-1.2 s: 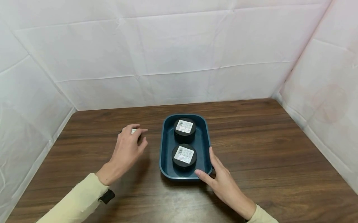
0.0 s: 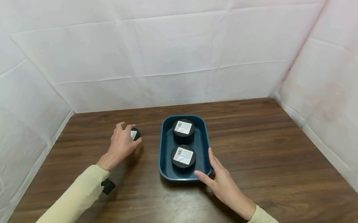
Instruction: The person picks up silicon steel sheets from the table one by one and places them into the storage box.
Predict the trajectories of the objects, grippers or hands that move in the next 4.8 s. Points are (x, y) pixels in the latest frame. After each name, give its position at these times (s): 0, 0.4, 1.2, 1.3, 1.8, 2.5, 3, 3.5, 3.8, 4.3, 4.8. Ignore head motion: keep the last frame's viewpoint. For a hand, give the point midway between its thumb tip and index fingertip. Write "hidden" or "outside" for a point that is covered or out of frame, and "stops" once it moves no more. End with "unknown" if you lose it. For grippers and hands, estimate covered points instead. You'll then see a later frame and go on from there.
black round silicon steel sheet with white label: (131, 135) (131, 135) (132, 134) (132, 134) (131, 136) (130, 137) (130, 139) (131, 141) (132, 142) (133, 144) (136, 147)
left hand: (141, 131) (142, 133) (139, 133) (139, 133) (139, 135) (137, 135) (136, 137) (138, 139) (139, 140) (141, 143) (143, 146)

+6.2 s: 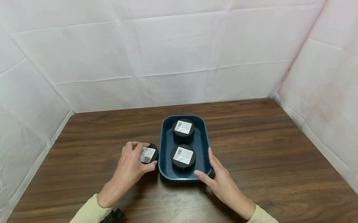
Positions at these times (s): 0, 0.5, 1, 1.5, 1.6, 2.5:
black round silicon steel sheet with white label: (147, 154) (148, 154) (151, 156) (161, 157) (164, 158) (177, 158)
left hand: (155, 152) (156, 152) (160, 153) (169, 155) (171, 156) (183, 155)

